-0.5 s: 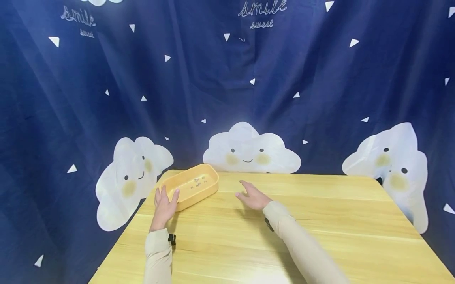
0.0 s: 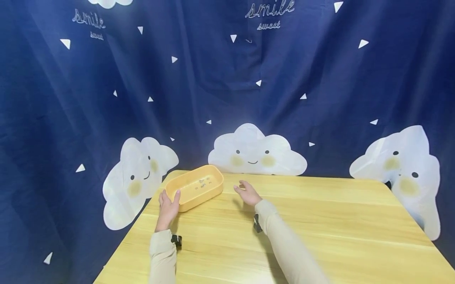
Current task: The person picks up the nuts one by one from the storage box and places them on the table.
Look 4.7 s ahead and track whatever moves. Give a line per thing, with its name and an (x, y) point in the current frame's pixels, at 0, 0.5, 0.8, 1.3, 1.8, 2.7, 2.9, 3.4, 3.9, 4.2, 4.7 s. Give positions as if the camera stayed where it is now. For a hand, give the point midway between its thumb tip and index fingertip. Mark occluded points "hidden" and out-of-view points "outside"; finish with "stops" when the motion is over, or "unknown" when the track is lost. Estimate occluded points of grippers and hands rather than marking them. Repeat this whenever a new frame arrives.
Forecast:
yellow plastic storage box: (194, 188) (194, 188) (195, 188) (195, 188) (200, 189) (221, 192) (225, 193) (236, 196) (239, 200) stops
left hand: (168, 191) (168, 192) (167, 193) (166, 194) (170, 193) (191, 192) (196, 193) (204, 195) (207, 197) (206, 193) (207, 193)
right hand: (236, 184) (230, 182) (226, 181) (219, 182) (225, 185) (246, 195) (251, 198) (261, 206) (265, 214) (271, 207) (269, 198)

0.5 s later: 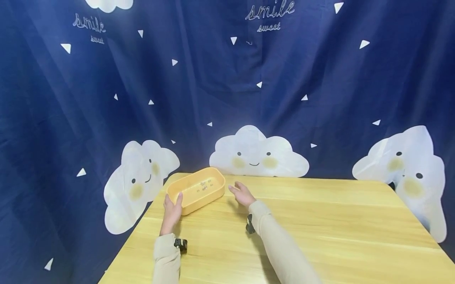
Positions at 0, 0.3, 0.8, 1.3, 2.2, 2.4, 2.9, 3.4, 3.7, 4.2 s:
yellow plastic storage box: (196, 191) (197, 191) (196, 191) (202, 192) (222, 194) (227, 196) (237, 199) (240, 203) stops
left hand: (169, 195) (168, 196) (167, 197) (171, 196) (192, 195) (197, 196) (205, 198) (209, 200) (207, 195) (208, 195)
right hand: (231, 184) (227, 184) (221, 185) (226, 187) (248, 197) (252, 201) (263, 208) (267, 216) (273, 209) (271, 200)

